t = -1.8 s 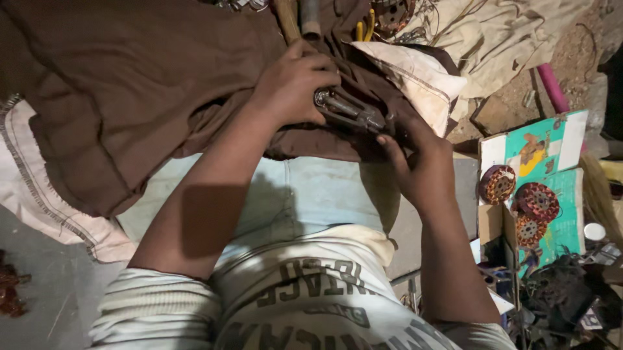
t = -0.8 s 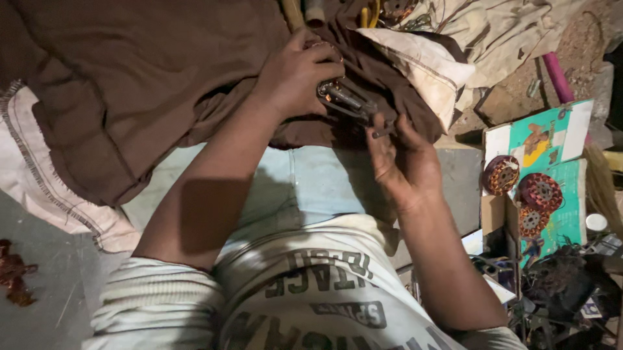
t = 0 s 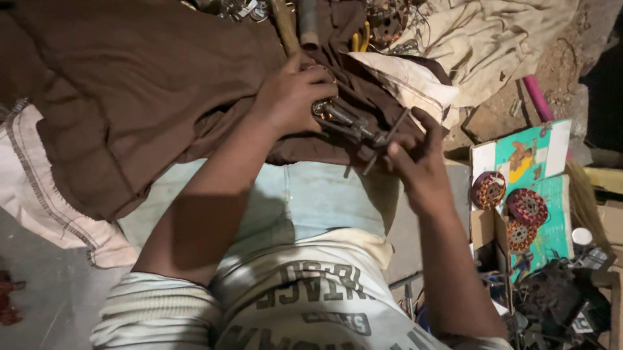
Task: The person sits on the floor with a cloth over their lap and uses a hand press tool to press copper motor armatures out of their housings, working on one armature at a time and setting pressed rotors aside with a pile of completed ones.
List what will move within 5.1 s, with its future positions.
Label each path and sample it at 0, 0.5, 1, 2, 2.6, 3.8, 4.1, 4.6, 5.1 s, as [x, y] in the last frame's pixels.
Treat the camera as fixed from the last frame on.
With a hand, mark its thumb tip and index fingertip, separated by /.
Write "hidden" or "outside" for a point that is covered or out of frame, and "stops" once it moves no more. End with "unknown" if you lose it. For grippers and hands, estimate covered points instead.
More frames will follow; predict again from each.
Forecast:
metal bearing puller with T-handle: [353, 127] [350, 128] [350, 127] [344, 121] [351, 126] [348, 125] [350, 126] [347, 115] [352, 124]
right hand: [390, 145]/[411, 109] [353, 137]/[364, 116] [359, 143]/[379, 117] [361, 128]/[362, 120] [370, 153]/[378, 138] [358, 130]/[351, 114] [360, 135]/[355, 116] [359, 109]/[355, 102] [394, 137]/[398, 109]

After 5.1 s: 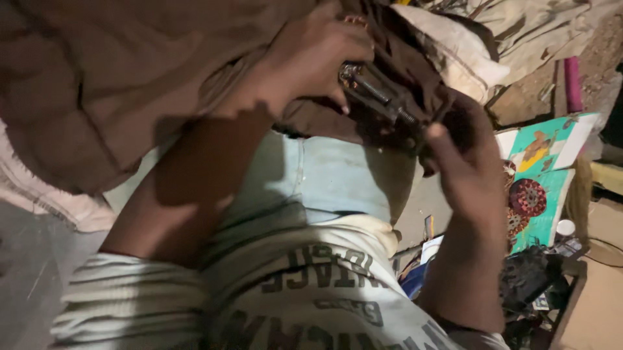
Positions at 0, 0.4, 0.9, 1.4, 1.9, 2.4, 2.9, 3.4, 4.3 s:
left hand: [343, 101]/[363, 61] [343, 95]/[365, 55] [337, 96]/[364, 54] [337, 94]/[364, 52] [339, 92]/[366, 58] [336, 93]/[363, 56] [334, 89]/[363, 52] [336, 86]/[363, 55] [338, 80]/[363, 54]
right hand: [430, 125]/[440, 90] [465, 112]/[449, 85] [447, 122]/[489, 77] [431, 139]/[451, 95] [422, 123]/[388, 150] [410, 123]/[432, 107] [408, 125]/[421, 118] [426, 116]/[410, 109] [423, 124]/[439, 123]

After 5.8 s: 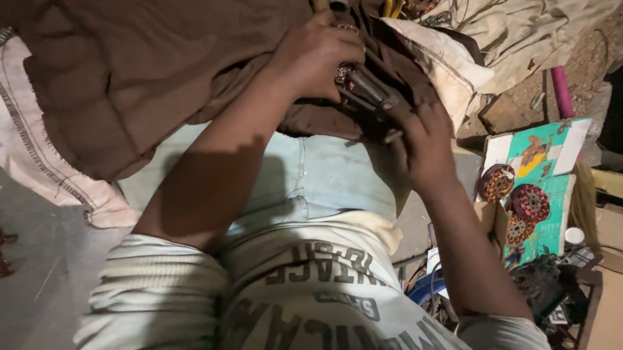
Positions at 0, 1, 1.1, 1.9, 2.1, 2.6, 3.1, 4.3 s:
metal bearing puller with T-handle: [373, 95] [376, 98] [375, 97] [382, 102] [377, 96] [375, 98] [377, 99] [380, 113]
left hand: [338, 89]/[355, 62] [340, 87]/[356, 59] [341, 87]/[357, 60] [338, 87]/[356, 58] [333, 87]/[354, 58] [334, 91]/[356, 60] [342, 99]/[355, 62] [350, 96]/[364, 84]
right hand: [393, 136]/[393, 109] [407, 138]/[423, 105] [409, 145]/[402, 116] [424, 139]/[436, 122] [395, 145]/[405, 117] [395, 132]/[409, 113] [404, 119]/[409, 107] [434, 113]/[413, 113]

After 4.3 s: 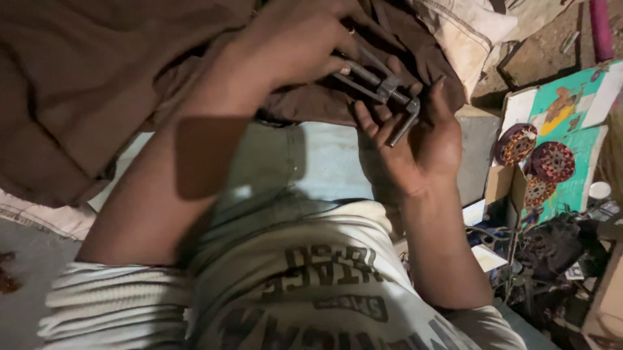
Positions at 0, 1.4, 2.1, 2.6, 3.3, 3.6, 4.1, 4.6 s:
metal bearing puller with T-handle: [378, 86] [367, 84] [369, 84] [371, 82] [373, 75] [373, 77] [368, 79] [370, 73]
left hand: [342, 67]/[357, 52] [310, 98]/[352, 22] [320, 80]/[347, 29] [321, 75]/[348, 23] [321, 72]/[345, 24] [321, 71]/[343, 23] [321, 71]/[344, 26] [322, 71]/[349, 22]
right hand: [442, 81]/[416, 84] [417, 101]/[398, 111] [420, 94]/[400, 103] [438, 122]/[380, 122] [425, 93]/[417, 80] [428, 116]/[469, 68] [404, 117]/[428, 79] [405, 112]/[425, 83]

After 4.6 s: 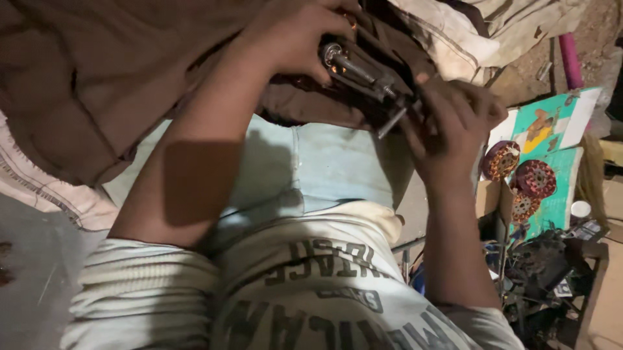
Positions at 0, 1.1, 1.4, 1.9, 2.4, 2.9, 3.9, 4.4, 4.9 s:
metal bearing puller with T-handle: [373, 80] [371, 79] [375, 71] [364, 88] [367, 73] [358, 33] [325, 51] [351, 53] [342, 19]
copper-wound motor armature: [325, 43] [329, 50] [331, 48] [325, 58] [317, 38] [315, 20] [306, 32] [301, 38] [298, 21]
left hand: [328, 80]/[354, 37] [333, 80]/[350, 54] [345, 71]/[352, 50] [342, 102]/[370, 58] [363, 88]/[366, 63] [370, 49]/[368, 34] [288, 67]/[295, 64] [349, 85]/[350, 52] [351, 45]/[344, 23]
right hand: [403, 116]/[422, 87] [405, 71]/[452, 24] [417, 108]/[402, 89] [412, 115]/[380, 94] [390, 99]/[388, 70] [376, 14]/[384, 18] [371, 102]/[297, 83] [343, 54]/outside [322, 28]/outside

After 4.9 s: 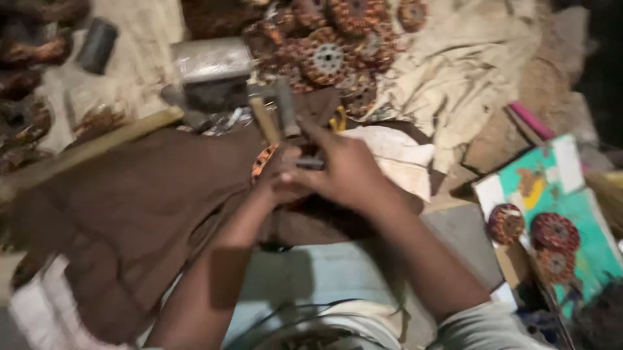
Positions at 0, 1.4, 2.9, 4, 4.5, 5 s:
metal bearing puller with T-handle: [305, 167] [297, 184] [312, 170] [304, 170] [315, 164] [314, 172]
left hand: [321, 176]/[312, 162] [318, 190]/[322, 161] [330, 188]/[328, 169] [323, 179]/[322, 142] [324, 180]/[323, 156] [333, 187]/[335, 163]
right hand: [286, 187]/[300, 116] [297, 196]/[288, 153] [343, 164]/[310, 162] [338, 170]/[300, 170] [345, 197]/[307, 139] [346, 172]/[297, 174]

